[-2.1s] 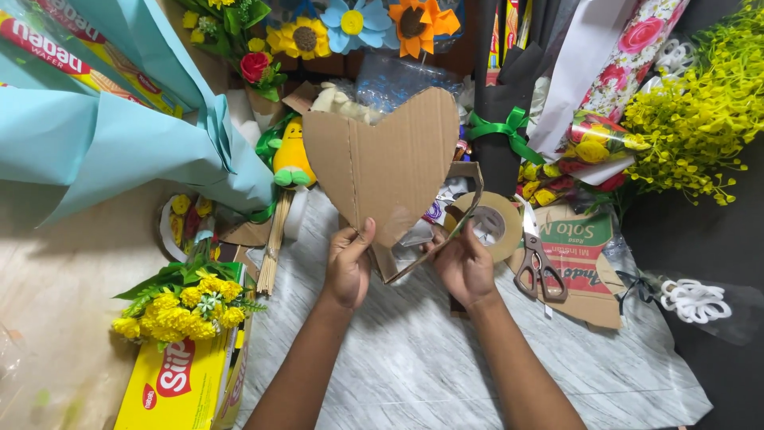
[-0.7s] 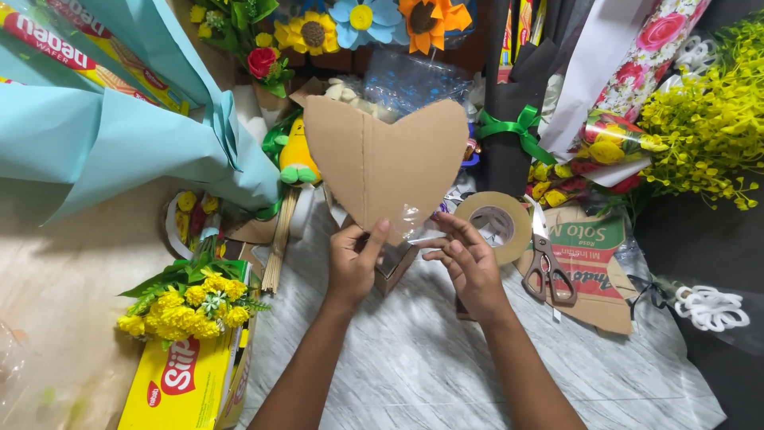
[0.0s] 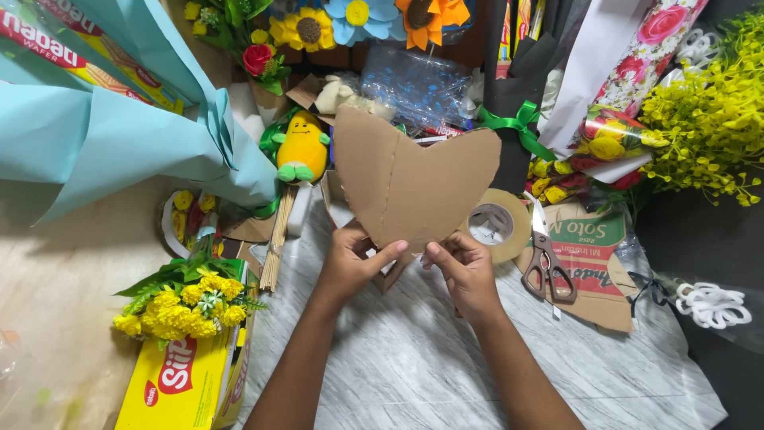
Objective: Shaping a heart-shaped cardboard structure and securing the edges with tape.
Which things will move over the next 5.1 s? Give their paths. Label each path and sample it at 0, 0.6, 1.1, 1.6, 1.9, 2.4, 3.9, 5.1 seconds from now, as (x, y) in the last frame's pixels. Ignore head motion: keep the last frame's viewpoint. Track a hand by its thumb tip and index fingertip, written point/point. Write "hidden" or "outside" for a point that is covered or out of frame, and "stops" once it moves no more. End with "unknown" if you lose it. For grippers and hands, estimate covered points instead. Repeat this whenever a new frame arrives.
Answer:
heart-shaped cardboard panel: (414, 188) (385, 201) (382, 205) (381, 210) (380, 211) (379, 213) stops
piece of clear tape: (420, 251) (413, 248) (403, 252) stops
left hand: (409, 242)/(400, 244) (359, 217)/(336, 177) (360, 222)/(334, 178) (361, 226)/(323, 175) (360, 225)/(329, 176) (361, 226)/(336, 182) (366, 230)/(321, 180) (365, 234)/(327, 193)
right hand: (430, 247)/(431, 247) (421, 265)/(421, 247) (411, 263)/(413, 251) (409, 265)/(412, 249) (410, 266)/(423, 234) (410, 267)/(423, 234) (409, 266)/(419, 236) (409, 264)/(426, 226)

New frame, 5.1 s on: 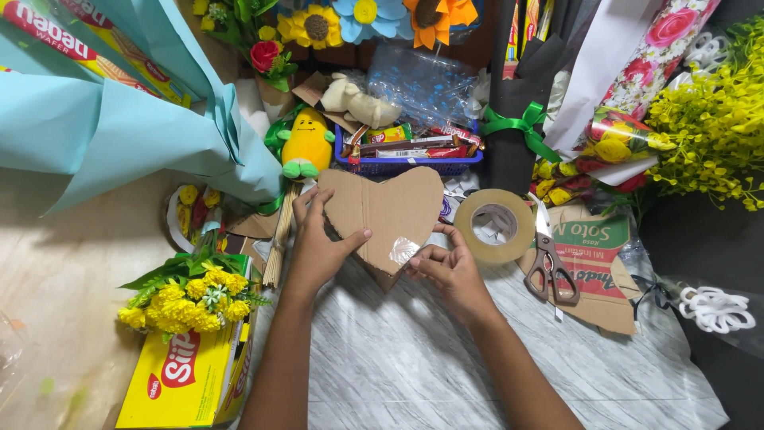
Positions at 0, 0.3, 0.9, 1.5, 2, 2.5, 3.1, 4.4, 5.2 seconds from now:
heart-shaped cardboard box with printed sides: (386, 282) (386, 282) (386, 282) (386, 282) (386, 282) (386, 282) (386, 282) (391, 278) (396, 269)
left hand: (369, 233)/(331, 191) (367, 234)/(325, 189) (367, 235)/(358, 188) (402, 247)/(401, 241) (409, 254)/(400, 240) (409, 251)/(400, 238) (411, 251)/(401, 239) (401, 250)/(394, 216) (392, 261)/(383, 203)
right hand: (412, 263)/(429, 226) (414, 261)/(431, 224) (412, 263)/(430, 226) (414, 262)/(426, 232) (421, 263)/(423, 239) (408, 268)/(418, 249) (403, 266)/(414, 256) (403, 275)/(411, 250) (421, 264)/(408, 248)

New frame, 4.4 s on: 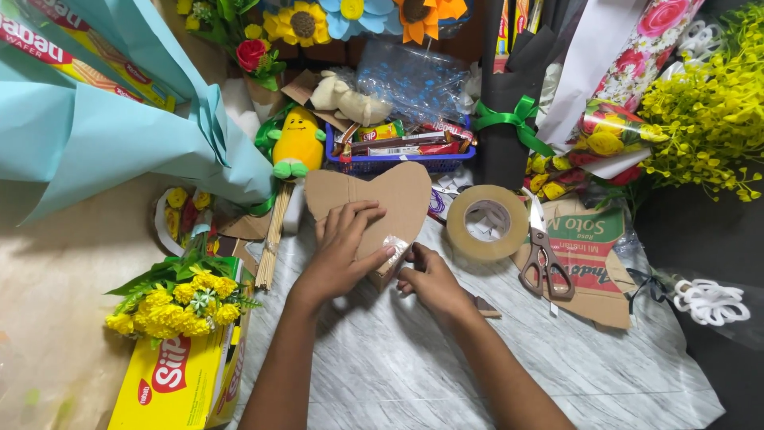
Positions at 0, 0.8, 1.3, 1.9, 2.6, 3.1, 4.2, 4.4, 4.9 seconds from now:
heart-shaped cardboard panel: (370, 215) (363, 219) (373, 220) (383, 216) (398, 206) (403, 208) (424, 217) (419, 223) (425, 207)
heart-shaped cardboard box with printed sides: (384, 277) (389, 268) (408, 255) (422, 236) (440, 230) (453, 234) (486, 243) (483, 241) (477, 219)
piece of clear tape: (395, 250) hidden hidden hidden hidden hidden (440, 270) (433, 276) hidden
left hand: (393, 249)/(386, 215) (383, 261)/(374, 202) (373, 266)/(377, 207) (382, 266)/(402, 230) (400, 253)/(412, 227) (415, 264)/(427, 236) (383, 224)/(328, 176) (384, 220)/(343, 185) (434, 272)/(442, 229)
right hand: (397, 274)/(404, 249) (414, 262)/(402, 246) (404, 277)/(396, 266) (426, 258)/(412, 228) (430, 257)/(424, 221) (427, 271)/(425, 237) (462, 274)/(455, 227) (454, 278)/(452, 231) (457, 250)/(460, 220)

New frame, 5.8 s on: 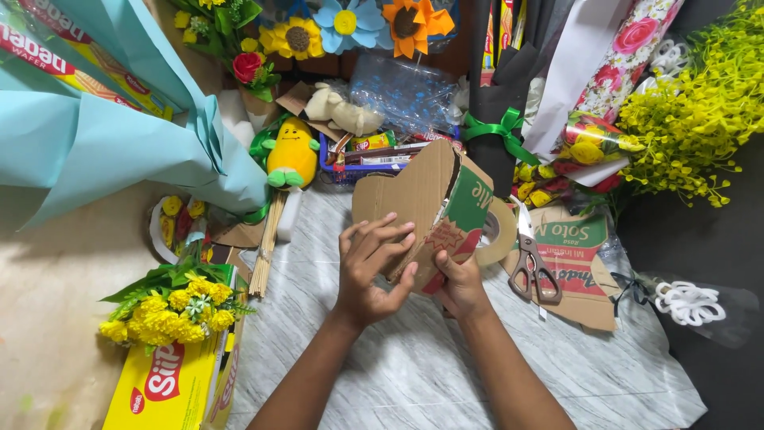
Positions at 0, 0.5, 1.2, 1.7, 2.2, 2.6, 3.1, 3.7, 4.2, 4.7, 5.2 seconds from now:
heart-shaped cardboard panel: (405, 211) (400, 215) (395, 217) (397, 235) (393, 237) (383, 231) (397, 229) (389, 231) (386, 242) stops
heart-shaped cardboard box with printed sides: (454, 226) (454, 229) (469, 213) (477, 226) (470, 235) (469, 234) (467, 234) (460, 228) (461, 226) (461, 225) (446, 234)
piece of clear tape: hidden hidden (420, 258) hidden hidden hidden hidden hidden hidden (402, 285) (394, 284)
left hand: (416, 267)/(415, 244) (384, 251)/(374, 208) (327, 221)/(349, 198) (313, 218)/(359, 201) (309, 220)/(357, 200) (309, 211)/(342, 192) (337, 216)/(322, 188) (344, 219)/(309, 173) (341, 213)/(309, 187) (329, 218)/(303, 183) (341, 217)/(326, 196)
right hand: (439, 250)/(438, 229) (425, 268)/(433, 236) (453, 251)/(430, 209) (473, 237)/(487, 191) (475, 241)/(478, 202) (444, 254)/(463, 198) (466, 246)/(470, 202) (452, 254)/(474, 202) (451, 251)/(464, 202) (454, 250)/(470, 204) (441, 266)/(464, 197)

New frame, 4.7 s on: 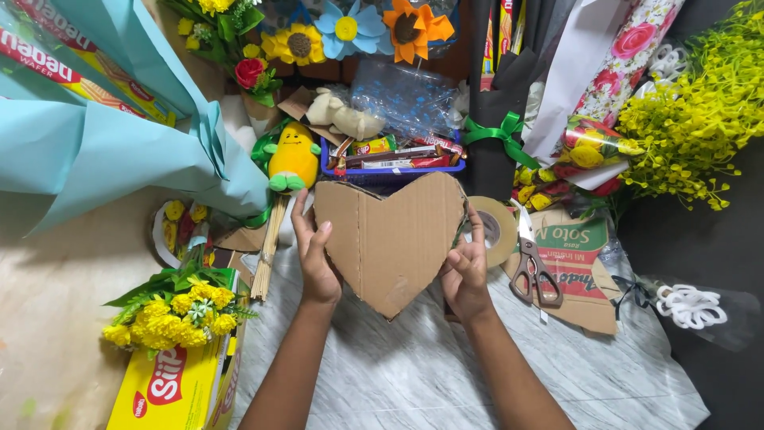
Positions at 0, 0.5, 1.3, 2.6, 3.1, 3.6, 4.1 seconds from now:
heart-shaped cardboard panel: (389, 244) (384, 242) (395, 241) (412, 232) (421, 230) (429, 221) (427, 221)
heart-shaped cardboard box with printed sides: (461, 228) (446, 237) hidden hidden hidden hidden hidden
piece of clear tape: (402, 288) (395, 287) hidden (426, 284) (434, 282) (435, 275) (431, 271)
left hand: (330, 222)/(304, 188) (341, 221)/(326, 200) (406, 279)/(407, 234) (343, 238)/(356, 199) (366, 248)/(356, 213) (387, 270)/(389, 237) (379, 256)/(373, 212)
right hand: (454, 253)/(470, 207) (441, 269)/(463, 200) (456, 261)/(460, 212) (444, 248)/(457, 214) (456, 243)/(463, 212) stops

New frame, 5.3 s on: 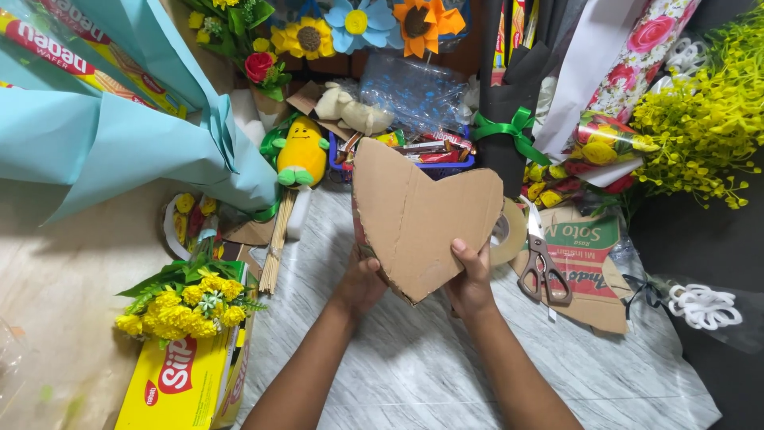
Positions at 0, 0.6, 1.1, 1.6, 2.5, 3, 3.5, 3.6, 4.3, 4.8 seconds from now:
heart-shaped cardboard panel: (423, 223) (437, 214) (417, 229) (399, 249) (394, 251) (403, 266) (392, 261) (385, 262) (377, 254) (366, 246)
heart-shaped cardboard box with printed sides: (359, 227) hidden hidden (407, 199) (400, 198) (408, 217) (397, 256) (395, 264) (378, 321) (375, 309)
piece of clear tape: hidden (440, 263) (428, 275) (421, 293) (419, 292) (418, 312) (406, 308) (404, 305) (389, 282) (389, 282)
left hand: (380, 252)/(384, 202) (384, 243)/(363, 194) (354, 226)/(351, 192) (313, 214)/(323, 182) (306, 204)/(316, 197) (326, 204)/(342, 205) (316, 194)/(343, 203) (312, 196)/(337, 204) (337, 210)/(322, 176) (408, 280)/(411, 250)
right hand: (454, 238)/(471, 211) (465, 233)/(484, 210) (447, 240)/(466, 219) (432, 254)/(448, 219) (431, 252)/(449, 209) (480, 231)/(463, 199) (476, 224)/(452, 197) (461, 228)/(441, 203) (452, 226)/(439, 203) (432, 235)/(427, 205)

